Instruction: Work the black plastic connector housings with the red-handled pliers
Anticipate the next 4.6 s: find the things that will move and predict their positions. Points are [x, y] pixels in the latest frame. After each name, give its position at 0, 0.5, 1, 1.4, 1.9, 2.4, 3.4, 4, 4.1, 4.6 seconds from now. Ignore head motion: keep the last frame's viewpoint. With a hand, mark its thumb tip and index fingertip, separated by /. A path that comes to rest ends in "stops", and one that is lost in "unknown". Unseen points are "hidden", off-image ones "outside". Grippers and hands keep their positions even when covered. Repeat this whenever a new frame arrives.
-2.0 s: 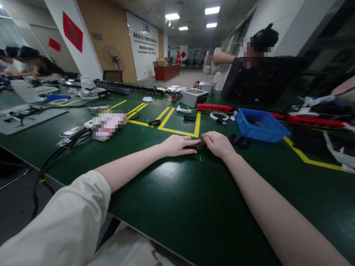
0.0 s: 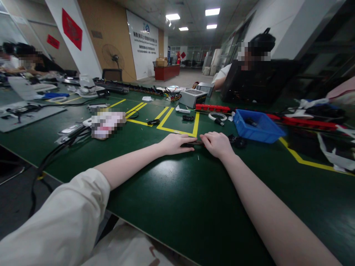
left hand: [193, 150]/[197, 139] [193, 150]/[195, 140] [192, 148]/[194, 141] [186, 140]/[194, 140] [190, 144]/[194, 142] [192, 148]/[194, 140] stops

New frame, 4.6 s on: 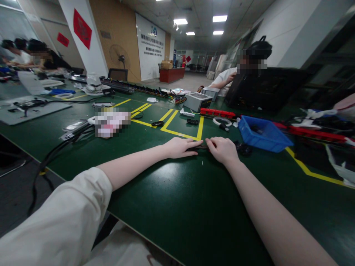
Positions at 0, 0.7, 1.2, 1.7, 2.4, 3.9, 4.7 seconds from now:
left hand: [197, 154]/[202, 141] [196, 151]/[195, 141] [196, 151]/[193, 144] [196, 151]/[191, 146] [197, 151]/[200, 144] [198, 153]/[187, 148] [198, 152]/[189, 149]

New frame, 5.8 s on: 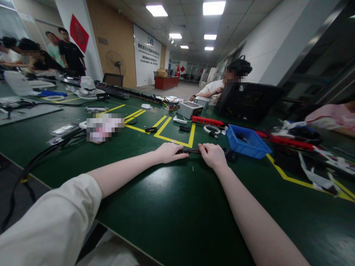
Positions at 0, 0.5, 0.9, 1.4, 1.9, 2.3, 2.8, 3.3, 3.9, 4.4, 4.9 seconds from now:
left hand: [188, 155]/[180, 154] [187, 157]/[181, 151] [187, 157]/[182, 151] [188, 156]/[185, 151] [187, 155]/[189, 148] stops

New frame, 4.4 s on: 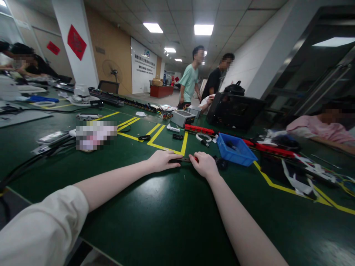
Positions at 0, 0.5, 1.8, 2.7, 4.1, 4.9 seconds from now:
left hand: [180, 165]/[182, 156] [179, 166]/[182, 157] [180, 165]/[183, 157] [180, 165]/[184, 156] [214, 265]/[233, 249] unknown

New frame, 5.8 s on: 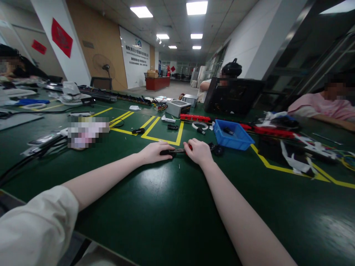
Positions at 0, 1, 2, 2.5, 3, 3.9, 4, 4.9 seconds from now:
left hand: [172, 157]/[175, 150] [172, 158]/[176, 149] [173, 155]/[177, 147] [173, 155]/[176, 148] [173, 154]/[176, 147] [172, 151]/[174, 142] [172, 151]/[173, 142] [172, 151]/[174, 145]
right hand: [184, 143]/[188, 147] [184, 142]/[188, 147] [184, 142]/[188, 148] [177, 151]/[188, 152] [177, 150]/[185, 148] [177, 146]/[182, 147] [179, 144]/[182, 147] [185, 145]/[190, 147]

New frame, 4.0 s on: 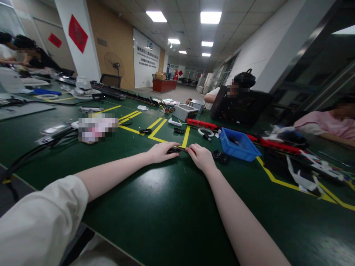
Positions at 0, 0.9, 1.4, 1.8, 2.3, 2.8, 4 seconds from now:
right hand: [186, 149]/[188, 152] [192, 150]/[196, 152] [188, 155]/[196, 153] [193, 148]/[197, 153] [195, 147]/[197, 152] [195, 147]/[196, 152] [198, 145]/[197, 152]

